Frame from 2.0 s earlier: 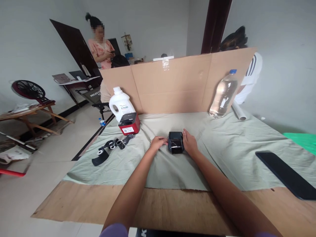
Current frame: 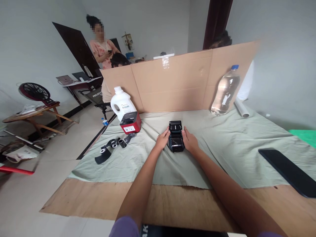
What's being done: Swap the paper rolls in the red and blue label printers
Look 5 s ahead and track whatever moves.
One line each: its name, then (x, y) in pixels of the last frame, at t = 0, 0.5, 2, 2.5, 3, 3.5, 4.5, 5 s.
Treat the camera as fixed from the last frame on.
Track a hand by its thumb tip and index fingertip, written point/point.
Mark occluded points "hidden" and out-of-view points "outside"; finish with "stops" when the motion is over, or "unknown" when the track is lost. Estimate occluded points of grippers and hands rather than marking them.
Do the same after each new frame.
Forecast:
black paper roll with white core: (122, 143) (122, 143) (122, 143) (124, 141) (122, 134) (172, 138) (175, 137) (176, 138)
black paper roll with long tail: (176, 140) (175, 138) (117, 150) (123, 149) stops
left hand: (170, 131)/(169, 127) (173, 134)/(175, 132) (125, 149)/(124, 149) (125, 140)/(123, 142) (124, 135)/(124, 134) (168, 138)/(171, 133) (173, 142)/(177, 139) (173, 143)/(177, 139)
right hand: (183, 131)/(184, 127) (183, 130)/(184, 127) (182, 130)/(185, 126) (183, 130)/(185, 126) (183, 130)/(184, 127) (175, 134)/(172, 132) (177, 131)/(180, 125) (176, 128)/(177, 125)

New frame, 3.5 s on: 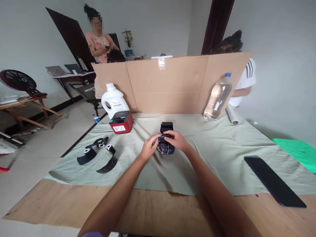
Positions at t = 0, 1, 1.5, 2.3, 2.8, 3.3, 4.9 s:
dark blue label printer: (167, 141) (167, 140) (167, 141) (167, 142) (167, 142) (202, 123) (209, 125)
left hand: (157, 140)/(162, 135) (162, 145)/(167, 142) (163, 146)/(167, 142) (162, 142)/(161, 137) (169, 154)/(165, 135) (206, 132)/(201, 120) (115, 123)/(116, 121)
right hand: (165, 137)/(162, 134) (168, 133)/(172, 127) (167, 130)/(169, 127) (168, 138)/(170, 130) (170, 141)/(171, 136) unknown

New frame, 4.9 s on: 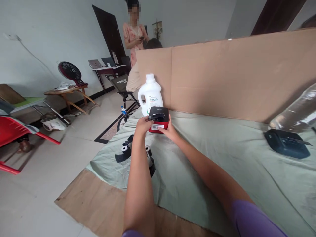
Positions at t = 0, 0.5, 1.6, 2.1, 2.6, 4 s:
red label printer: (159, 120) (211, 128) (226, 149) stops
left hand: (155, 122)/(155, 119) (210, 132)/(210, 117) (214, 162)/(213, 147) (212, 162)/(217, 149) (207, 158)/(217, 149) (212, 145)/(211, 148)
right hand: (157, 128)/(166, 113) (215, 140)/(220, 121) (229, 167)/(250, 147) (229, 166)/(242, 148) (230, 167)/(242, 149) (227, 169)/(239, 147)

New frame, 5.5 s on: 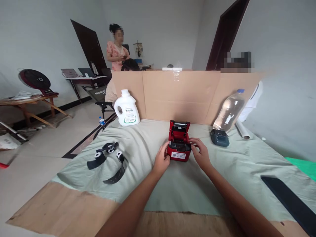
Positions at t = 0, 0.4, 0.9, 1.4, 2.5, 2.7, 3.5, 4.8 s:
black paper roll with long tail: (120, 156) (120, 156) (120, 156) (120, 156) (120, 156) (120, 156) (171, 135) (179, 148)
black paper roll with white core: (179, 143) (178, 141) (178, 137) (131, 133) (128, 142) stops
left hand: (168, 158)/(170, 143) (167, 158)/(169, 142) (168, 158)/(170, 142) (171, 155)/(170, 141) (172, 160)/(168, 142) (172, 160)/(168, 142) (172, 157)/(168, 143) (174, 157)/(181, 150)
right hand: (192, 146)/(188, 142) (182, 142)/(176, 142) (181, 138)/(178, 136) (127, 134)/(132, 135) (130, 143)/(126, 143) (126, 155)/(117, 150) (172, 137)/(169, 131) (190, 129)/(188, 130)

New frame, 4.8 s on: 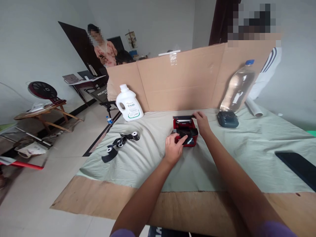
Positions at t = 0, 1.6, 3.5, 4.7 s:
red label printer: (185, 132) (185, 132) (185, 132) (134, 121)
left hand: (180, 143)/(186, 136) (180, 142)/(176, 128) (181, 143)/(170, 126) (129, 128)/(125, 116)
right hand: (193, 113)/(192, 116) (195, 126)/(189, 124) (196, 131)/(193, 124) (141, 129)/(141, 119)

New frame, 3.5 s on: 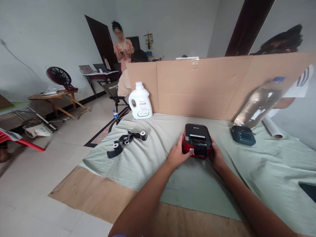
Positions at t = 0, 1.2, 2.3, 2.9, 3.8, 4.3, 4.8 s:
dark blue label printer: (243, 135) (243, 135) hidden (201, 146) (197, 147) stops
red label printer: (197, 141) (144, 121) (146, 122) stops
left hand: (193, 152)/(182, 132) (138, 126)/(136, 114) (207, 185)/(209, 169) (194, 167)/(193, 172) (191, 162)/(193, 164) (187, 146)/(189, 140) (186, 145)/(188, 139)
right hand: (211, 143)/(207, 134) (150, 130)/(152, 120) unknown

